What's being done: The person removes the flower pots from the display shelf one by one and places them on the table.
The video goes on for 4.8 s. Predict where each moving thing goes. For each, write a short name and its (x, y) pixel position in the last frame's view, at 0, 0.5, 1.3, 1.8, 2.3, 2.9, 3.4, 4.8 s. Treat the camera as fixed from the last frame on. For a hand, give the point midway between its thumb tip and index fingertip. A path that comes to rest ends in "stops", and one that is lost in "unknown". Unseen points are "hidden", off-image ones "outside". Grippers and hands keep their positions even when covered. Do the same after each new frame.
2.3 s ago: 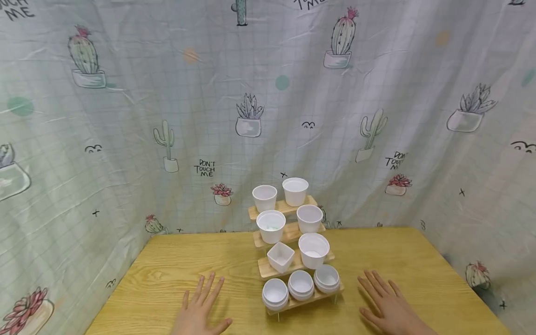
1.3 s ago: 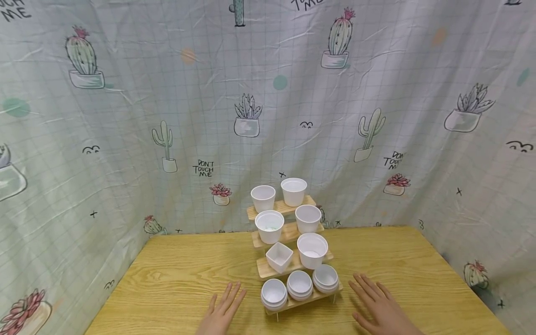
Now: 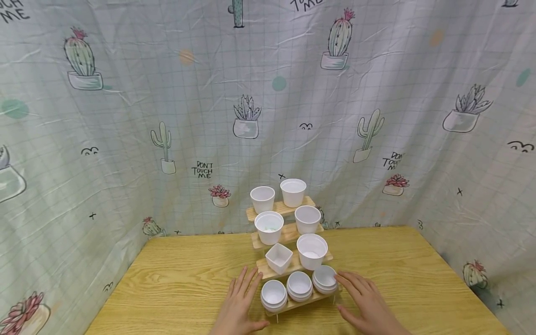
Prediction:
small round white flower pot: (325, 280) (325, 280) (325, 280) (325, 280) (325, 280) (325, 281) (328, 283) (343, 292)
right hand: (334, 292) (331, 288) (324, 282) (321, 281) (318, 278) (314, 283) (320, 284) (335, 291)

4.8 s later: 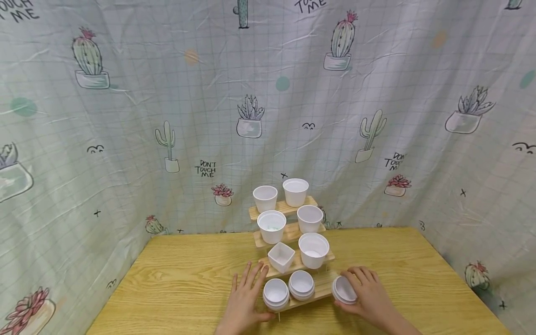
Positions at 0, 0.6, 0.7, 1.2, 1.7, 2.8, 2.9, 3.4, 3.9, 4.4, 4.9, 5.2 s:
small round white flower pot: (345, 290) (353, 289) (354, 290) (363, 288) (371, 283) (368, 265) (368, 264) (368, 258) (365, 252) (362, 248) stops
right hand: (336, 290) (344, 289) (345, 289) (352, 286) (359, 282) (358, 263) (357, 262) (357, 256) (357, 251) (352, 247) stops

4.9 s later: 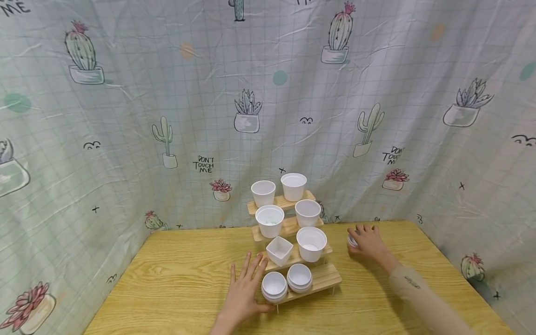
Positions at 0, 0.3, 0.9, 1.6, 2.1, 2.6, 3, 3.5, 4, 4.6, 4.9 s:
right hand: (348, 239) (348, 240) (346, 239) (346, 239) (350, 241) (347, 246) (343, 252) (338, 258) (334, 266) (324, 274) (318, 277)

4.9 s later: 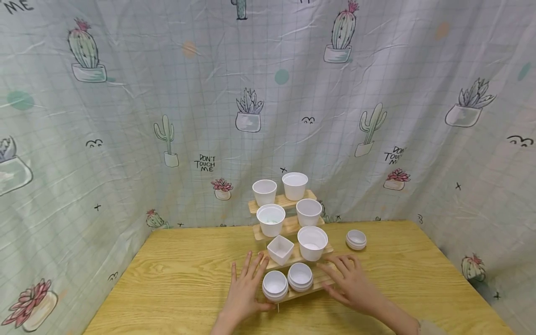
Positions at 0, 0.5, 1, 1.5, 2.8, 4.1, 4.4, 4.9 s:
right hand: (318, 276) (308, 283) (299, 286) (293, 286) stops

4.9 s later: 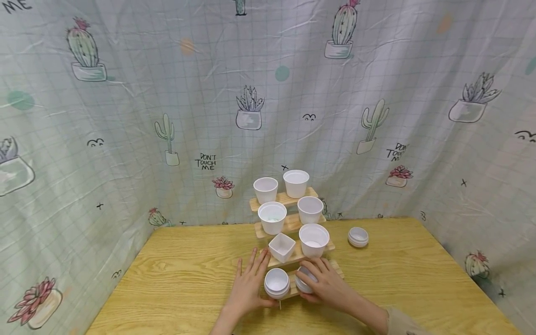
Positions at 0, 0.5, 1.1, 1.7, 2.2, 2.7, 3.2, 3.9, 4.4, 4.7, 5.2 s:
small round white flower pot: (307, 279) (311, 281) (316, 283) (324, 283) (332, 282) (340, 280) (347, 277) (358, 272) (366, 269) (371, 267) (375, 265)
right hand: (297, 286) (301, 288) (307, 289) (315, 290) (321, 288) (328, 284) (335, 280) (348, 274) (356, 270) (361, 268) (366, 265)

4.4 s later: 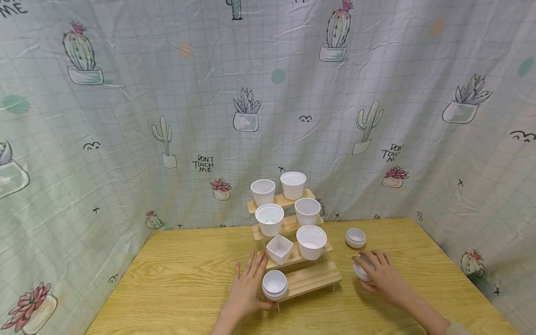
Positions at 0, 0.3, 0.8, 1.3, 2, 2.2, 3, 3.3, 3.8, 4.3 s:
small round white flower pot: (363, 269) (368, 267) (372, 265) (378, 261) (382, 258) (382, 257) (381, 249) (382, 247) (381, 245) (380, 242)
right hand: (353, 271) (359, 268) (363, 265) (369, 261) (374, 260) (373, 258) (372, 249) (371, 246) (373, 246) (371, 242)

